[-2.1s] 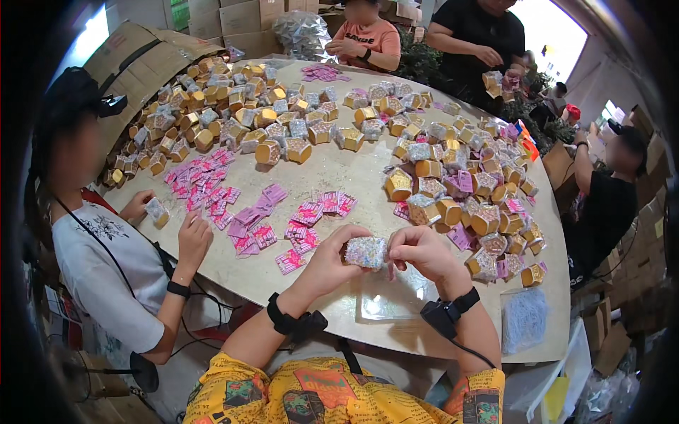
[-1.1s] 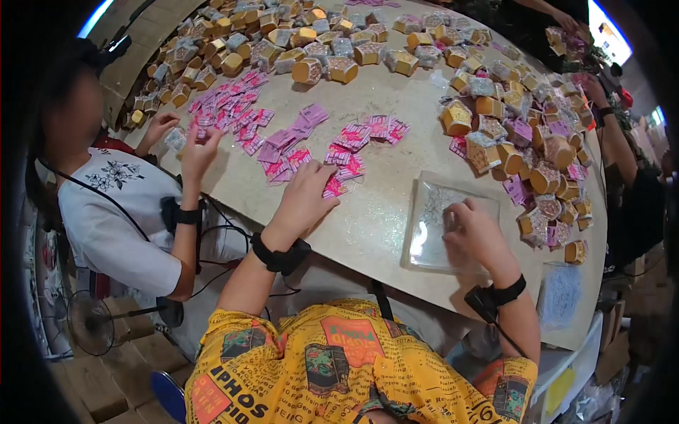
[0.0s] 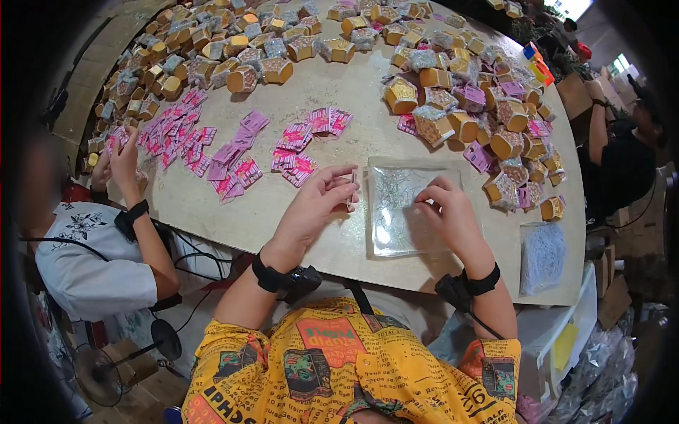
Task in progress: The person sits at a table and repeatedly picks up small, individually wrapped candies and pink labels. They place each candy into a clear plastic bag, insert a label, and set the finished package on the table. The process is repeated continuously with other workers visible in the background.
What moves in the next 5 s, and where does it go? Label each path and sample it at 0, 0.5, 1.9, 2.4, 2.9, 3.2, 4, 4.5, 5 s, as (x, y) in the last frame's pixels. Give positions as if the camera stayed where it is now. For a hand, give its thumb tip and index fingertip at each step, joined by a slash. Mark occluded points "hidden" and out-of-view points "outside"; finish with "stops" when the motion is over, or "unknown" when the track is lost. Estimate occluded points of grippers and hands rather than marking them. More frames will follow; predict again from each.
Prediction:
pink paper label: (351, 191) hidden (371, 206) (366, 196) (374, 209) (379, 219) (410, 222) (428, 224) (441, 203)
left hand: (352, 184)/(355, 170) (377, 200)/(380, 175) (377, 190)/(385, 177) (371, 177)/(374, 173) (386, 185)/(385, 179) (384, 206)/(381, 195) (415, 203)/(426, 190) (413, 200)/(416, 183) (419, 187)/(420, 178)
right hand: (423, 205)/(422, 201) (420, 204)/(421, 201) (397, 192)/(395, 194) (408, 196)/(408, 191) (401, 183)/(401, 183) (401, 195)/(404, 197) (421, 200)/(414, 199) (433, 194)/(436, 194) (442, 187)/(447, 181)

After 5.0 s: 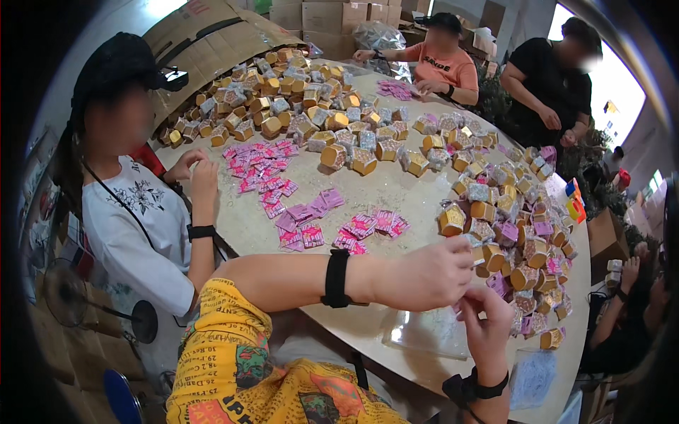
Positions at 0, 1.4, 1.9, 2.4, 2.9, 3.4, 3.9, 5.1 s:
gold glitter house ornament: (414, 162) (438, 156) (426, 183) (407, 207) (407, 210) (411, 214) (415, 214) hidden
pink paper label: (458, 310) (473, 297) (450, 232) (421, 252) (419, 253) (421, 257) (424, 260) hidden
left hand: (445, 296)/(448, 289) (423, 164)/(426, 158) (415, 159)/(416, 170) (395, 185)/(403, 197) (396, 190)/(406, 202) (403, 192)/(406, 203) (407, 190)/(415, 205) (372, 218)/(377, 194)
right hand: (461, 300)/(466, 296) (483, 296)/(486, 296) (460, 216)/(461, 219) (427, 232)/(428, 234) (424, 233)/(429, 234) (426, 234)/(431, 234) (434, 235)/(435, 238) (489, 267)/(492, 254)

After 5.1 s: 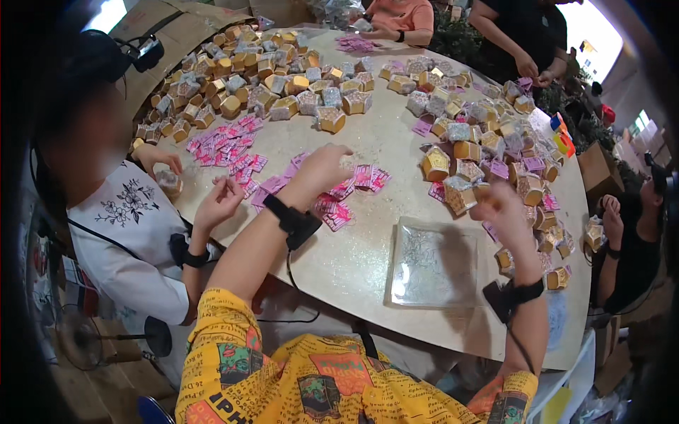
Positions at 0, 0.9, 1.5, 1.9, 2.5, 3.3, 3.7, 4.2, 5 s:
gold glitter house ornament: hidden hidden hidden hidden hidden hidden hidden (414, 94) (363, 144)
left hand: (350, 174)/(351, 150) (387, 205)/(385, 171) (384, 214)/(381, 176) (380, 206)/(378, 201) (397, 216)/(401, 208) (448, 191)/(444, 191) (417, 106)/(413, 104) (420, 107)/(421, 99) (360, 147)/(359, 135)
right hand: (483, 208)/(484, 194) (446, 238)/(447, 235) (402, 210)/(400, 211) (395, 209)/(395, 211) (423, 207)/(418, 212) (458, 198)/(458, 185) (480, 217)/(479, 205) (476, 244)/(477, 232) (403, 169)/(403, 167)

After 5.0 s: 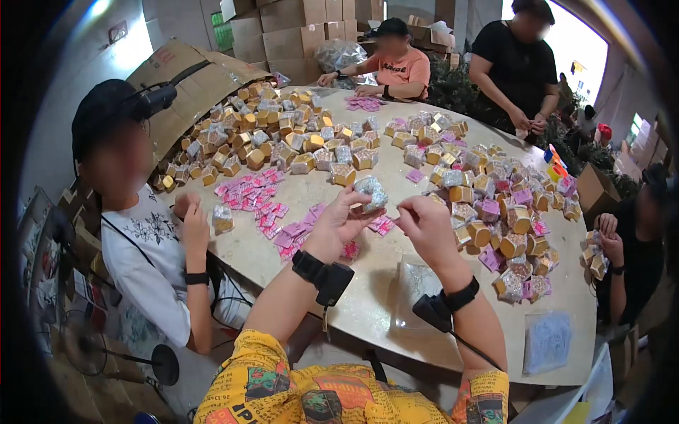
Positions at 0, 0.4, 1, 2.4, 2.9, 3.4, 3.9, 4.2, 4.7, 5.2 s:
gold glitter house ornament: (370, 194) (368, 202) (371, 205) (496, 165) hidden hidden hidden hidden hidden hidden
gold glitter house ornament: hidden hidden hidden hidden hidden hidden hidden (373, 160) (378, 197) (382, 258)
left hand: (368, 196)/(367, 186) (367, 208)/(362, 193) (375, 212)/(357, 194) (404, 170)/(397, 159) (412, 156)/(418, 156) (422, 159)/(426, 149) (364, 168)/(368, 157) (370, 168)/(374, 154) (381, 207)/(375, 178) (362, 264)/(366, 225)
right hand: (402, 212)/(403, 211) (384, 222)/(387, 221) (388, 226)/(393, 224) (503, 184)/(507, 176) (442, 323)/(443, 305) (446, 315)/(446, 302) (437, 314)/(436, 302) (441, 313)/(443, 311) (441, 304)/(446, 305) (451, 293)/(448, 288)

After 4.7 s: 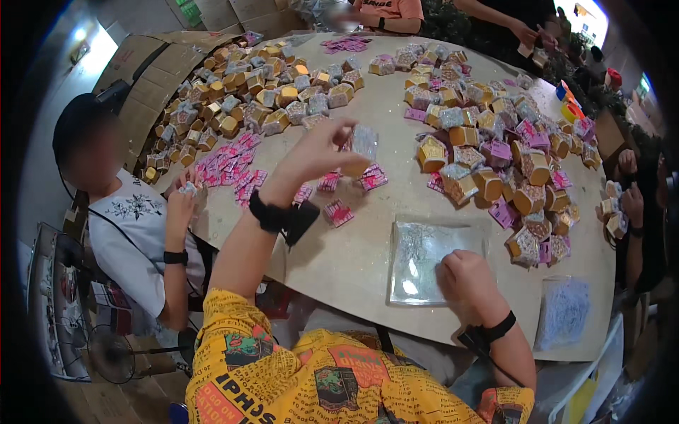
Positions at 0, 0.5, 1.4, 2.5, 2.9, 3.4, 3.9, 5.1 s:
gold glitter house ornament: (359, 148) (372, 220) (372, 220) (372, 220) (372, 220) (372, 220) (372, 220) (382, 217)
pink paper label: (338, 213) (338, 213) (342, 208) (337, 229) (342, 233) (366, 233) (360, 278) hidden
left hand: (363, 161)/(355, 126) (351, 227)/(352, 181) (335, 217)/(341, 190) (342, 219)/(342, 194) (343, 218)/(342, 213) (356, 217)/(355, 217) (344, 263)/(367, 251) (384, 229)/(386, 194)
right hand: (446, 269)/(452, 271) (457, 256)/(454, 250) (383, 230)/(380, 226) (361, 216)/(355, 208) (370, 221)/(365, 214) (378, 219)/(376, 211) (366, 266)/(365, 269) (422, 248)/(422, 242)

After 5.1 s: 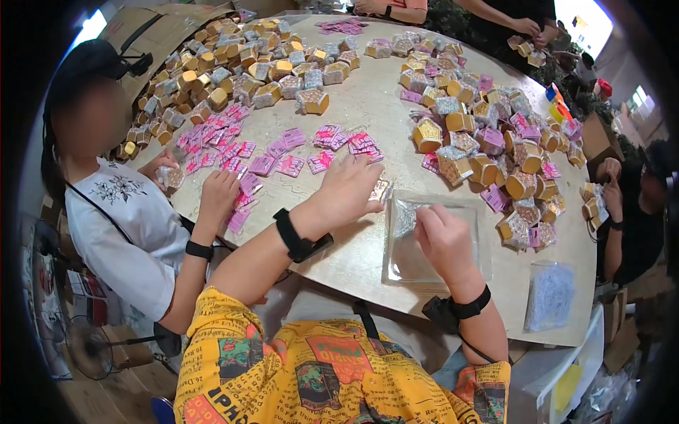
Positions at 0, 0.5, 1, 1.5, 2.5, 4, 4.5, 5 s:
gold glitter house ornament: (377, 193) (368, 190) (366, 191) (365, 190) (367, 180) (447, 164) hidden hidden
left hand: (377, 206)/(381, 170) (357, 203)/(367, 172) (352, 202)/(366, 172) (350, 200)/(366, 173) (355, 190)/(368, 167) (393, 209)/(388, 165) (340, 153)/(333, 133) (354, 141)/(354, 139)
right hand: (419, 224)/(420, 217) (405, 204)/(409, 203) (398, 206)/(404, 204) (397, 206)/(403, 205) (397, 196)/(398, 192) (477, 153)/(473, 148) (431, 252)/(433, 239) (416, 245)/(417, 236)

